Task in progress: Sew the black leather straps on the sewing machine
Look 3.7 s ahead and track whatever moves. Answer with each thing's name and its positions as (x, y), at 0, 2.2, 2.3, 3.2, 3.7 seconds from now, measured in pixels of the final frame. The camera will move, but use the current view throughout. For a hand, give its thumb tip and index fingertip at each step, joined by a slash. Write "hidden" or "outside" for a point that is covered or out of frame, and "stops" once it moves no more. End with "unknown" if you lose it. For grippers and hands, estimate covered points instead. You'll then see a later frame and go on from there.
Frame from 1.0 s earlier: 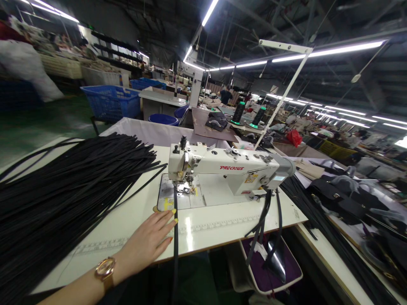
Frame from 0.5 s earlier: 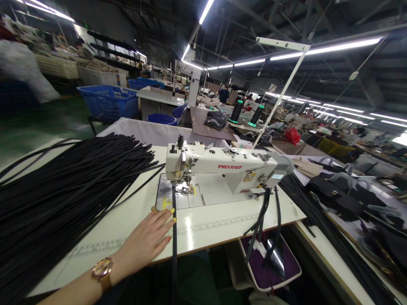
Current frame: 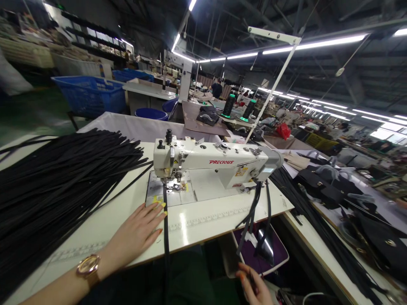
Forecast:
left hand: (161, 229)/(168, 215) (163, 208)/(167, 195) (163, 208)/(167, 195) (159, 203)/(165, 194) (160, 204)/(165, 195)

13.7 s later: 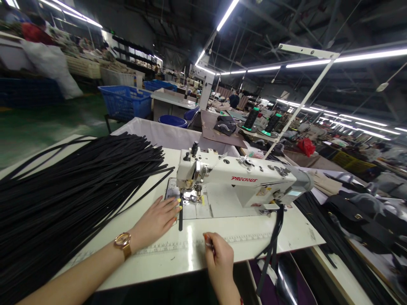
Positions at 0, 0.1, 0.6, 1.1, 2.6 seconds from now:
black leather strap: (181, 215) (181, 211) (180, 201) hidden (180, 193)
left hand: (176, 218)/(183, 209) (176, 218)/(183, 209) (176, 217)/(184, 207) (177, 215)/(183, 206) (179, 196)/(175, 196)

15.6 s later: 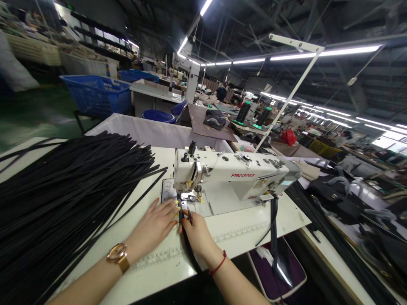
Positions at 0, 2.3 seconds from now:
black leather strap: (185, 237) (183, 221)
left hand: (175, 220)/(181, 210) (162, 192)/(160, 194)
right hand: (185, 222)/(178, 224) (188, 233)/(186, 236)

